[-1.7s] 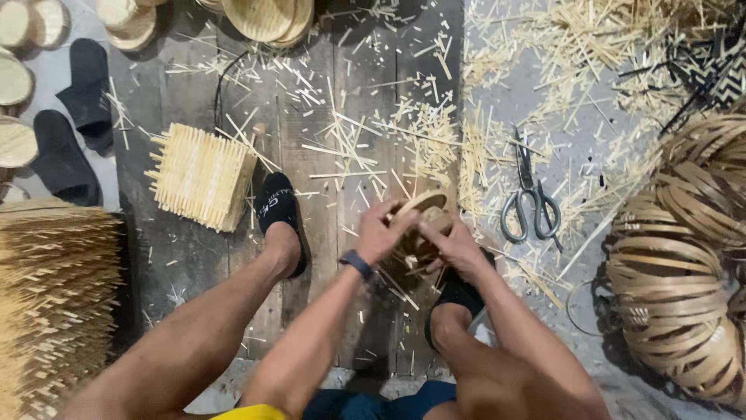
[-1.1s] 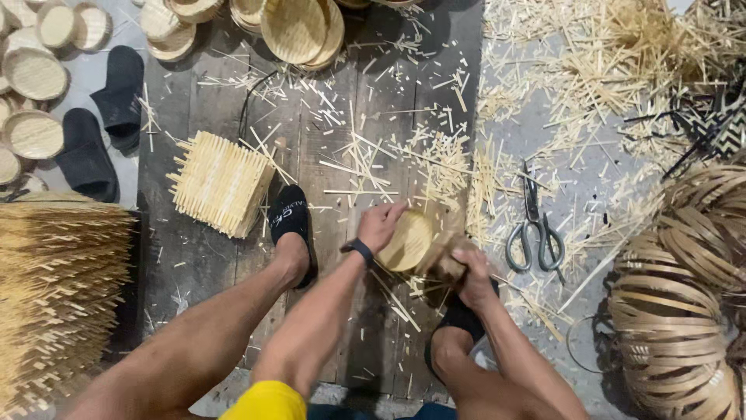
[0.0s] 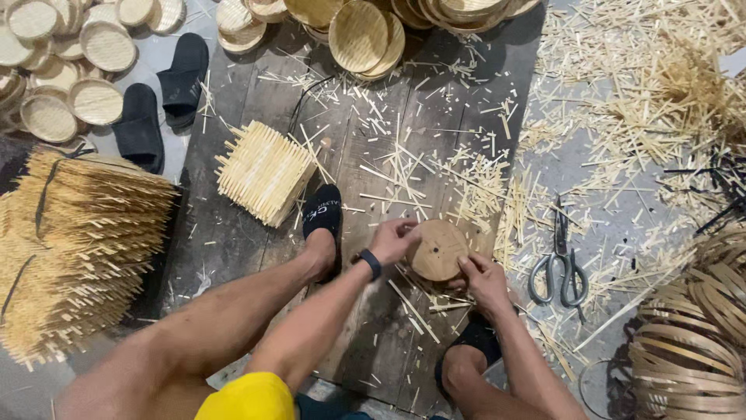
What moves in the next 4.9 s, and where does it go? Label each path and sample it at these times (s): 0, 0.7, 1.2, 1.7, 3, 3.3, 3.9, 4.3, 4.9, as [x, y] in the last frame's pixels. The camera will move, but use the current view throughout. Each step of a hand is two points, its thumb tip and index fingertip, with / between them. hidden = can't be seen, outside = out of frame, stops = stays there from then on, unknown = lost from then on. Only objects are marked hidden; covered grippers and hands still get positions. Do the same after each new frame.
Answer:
woven bamboo mat: [263, 171] [266, 161] [445, 251] [434, 251] stops
thin bamboo ring: [607, 388] [607, 388] [607, 388] [607, 388] [607, 388] [612, 393] [491, 298] [469, 325] [472, 261]
left hand: [419, 234]/[415, 221] [248, 166]/[247, 160] [417, 286]/[439, 274] [405, 249]/[395, 237] [372, 235]/[358, 222] [392, 225]/[382, 209] [507, 271]/[511, 268] [481, 233]/[474, 280] [442, 223]/[455, 237]
right hand: [461, 258]/[458, 253] [481, 268]/[469, 267] [467, 267]/[467, 258] [457, 267]/[463, 262] outside [597, 365]/[602, 373] [543, 290]/[556, 277] [495, 293]/[495, 278] [556, 271]/[520, 270]

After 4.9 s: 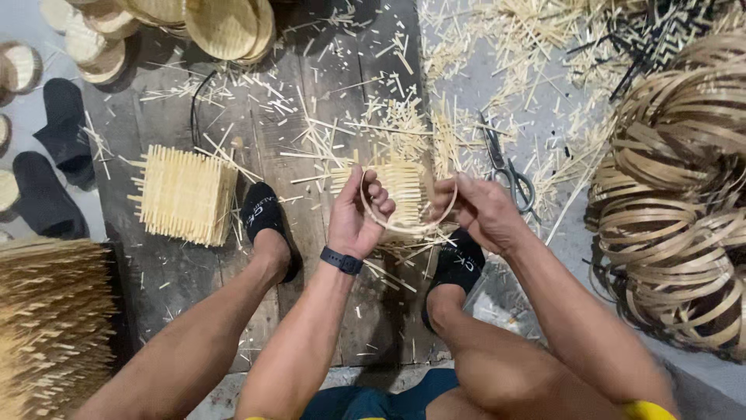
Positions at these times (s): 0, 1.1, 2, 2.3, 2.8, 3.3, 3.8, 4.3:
thin bamboo ring: [408, 195] [381, 215] [376, 210] [375, 208] [377, 208] [382, 207] stops
left hand: [354, 168]/[371, 177] [338, 199]/[336, 194] [338, 211]/[331, 205] [336, 209]/[330, 203] [338, 205]/[333, 199] [361, 172]/[360, 167] [365, 173]/[366, 167] [365, 164]/[365, 166]
right hand: [464, 171]/[438, 184] [398, 196]/[405, 192] [395, 204]/[402, 198] [393, 203]/[400, 197] [399, 198]/[403, 194] [367, 234]/[367, 247] [374, 234]/[375, 247] [391, 176]/[398, 185]

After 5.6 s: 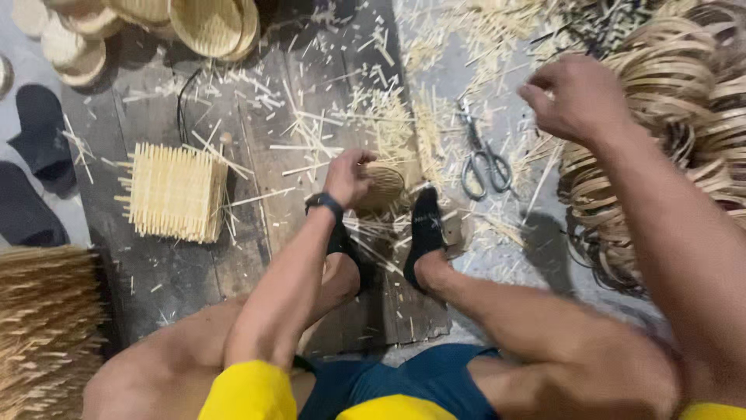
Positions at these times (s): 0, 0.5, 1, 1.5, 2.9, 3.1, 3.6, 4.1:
round wooden mold with block handle: [382, 190] [390, 179] [409, 155] [400, 156] stops
metal scissors: [479, 153] [490, 145] [474, 169] [447, 165] [448, 160] [432, 155] [433, 161] [435, 153]
woven bamboo mat: [382, 186] [386, 176] [406, 157] [398, 159] stops
left hand: [370, 181]/[370, 157] [398, 203]/[375, 180] [410, 179]/[416, 125] [406, 175]/[388, 138] [404, 176]/[393, 138] [409, 180]/[404, 138] [401, 174]/[389, 145] [395, 174]/[407, 143]
right hand: [529, 94]/[538, 87] [497, 172]/[515, 151] [471, 176]/[491, 173] [468, 163]/[478, 152] [462, 164]/[479, 154] [454, 164]/[467, 151] [452, 166]/[462, 156] [446, 163]/[464, 146]

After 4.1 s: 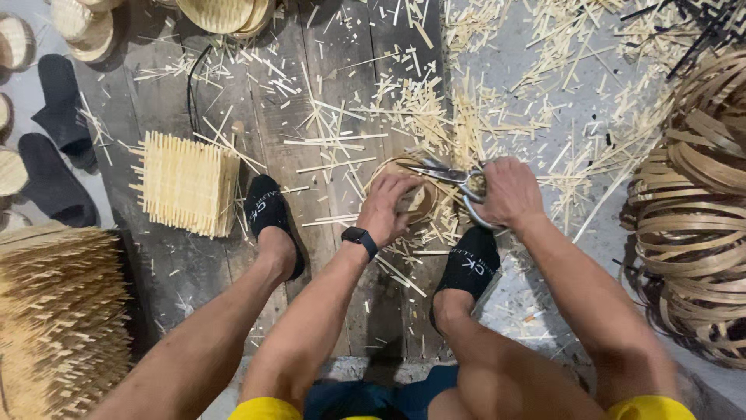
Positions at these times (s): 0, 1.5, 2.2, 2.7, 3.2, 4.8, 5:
round wooden mold with block handle: [409, 195] [415, 196] [420, 213] [414, 200] [408, 205] [420, 195] [409, 196]
metal scissors: [459, 178] [475, 183] [532, 153] stops
woven bamboo mat: [409, 191] [415, 194] [423, 198] [414, 208] [408, 205] hidden hidden
left hand: [404, 212]/[419, 179] [416, 222]/[425, 208] [410, 185]/[410, 176] [384, 191]/[392, 187] [394, 221]/[393, 214] [390, 181]/[390, 184] [392, 184]/[388, 176]
right hand: [468, 198]/[495, 177] [487, 197]/[507, 191] [440, 192]/[443, 187] [444, 206]/[444, 211] [436, 212]/[440, 220] [445, 197]/[430, 186] [432, 186]/[420, 185]

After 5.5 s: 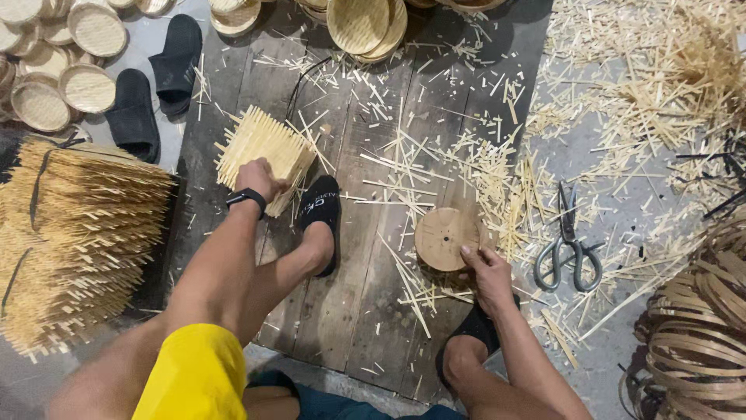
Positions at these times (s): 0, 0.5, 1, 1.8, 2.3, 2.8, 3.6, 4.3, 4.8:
woven bamboo mat: [262, 154] [310, 127] [449, 237] [449, 247] stops
thin bamboo ring: hidden hidden hidden hidden hidden hidden [627, 317] [538, 270] [479, 346]
left hand: [289, 184]/[268, 168] [311, 171]/[317, 164] [420, 245]/[404, 223] [408, 236]/[401, 223] [387, 219]/[377, 205] [368, 221]/[365, 211] [381, 218]/[373, 206] [464, 234]/[488, 236] [465, 218]/[479, 273]
right hand: [465, 250]/[463, 251] [498, 246]/[488, 247] [480, 254]/[487, 253] [515, 273]/[529, 270] outside outside [588, 312]/[588, 309] [514, 344]/[514, 323] [474, 296]/[474, 274]

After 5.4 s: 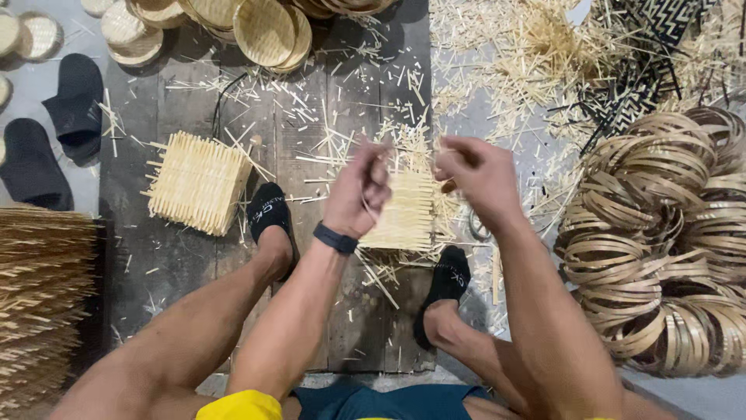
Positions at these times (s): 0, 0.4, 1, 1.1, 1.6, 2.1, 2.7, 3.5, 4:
thin bamboo ring: [408, 192] [403, 204] [392, 204] [394, 212] [393, 214] [388, 216] [390, 214] [391, 210] [393, 204]
left hand: [370, 145]/[396, 155] [381, 159]/[373, 176] [363, 190]/[361, 189] [365, 201]/[361, 195] [364, 209]/[360, 206] [359, 211]/[354, 207] [362, 209]/[358, 204] [394, 180]/[392, 182] [399, 169]/[390, 178]
right hand: [437, 160]/[434, 153] [436, 161]/[437, 185] [423, 198]/[427, 197] [422, 203]/[426, 202] [421, 213]/[426, 209] [415, 214]/[421, 210] [418, 214]/[425, 211] [388, 235]/[385, 248] [413, 190]/[416, 198]

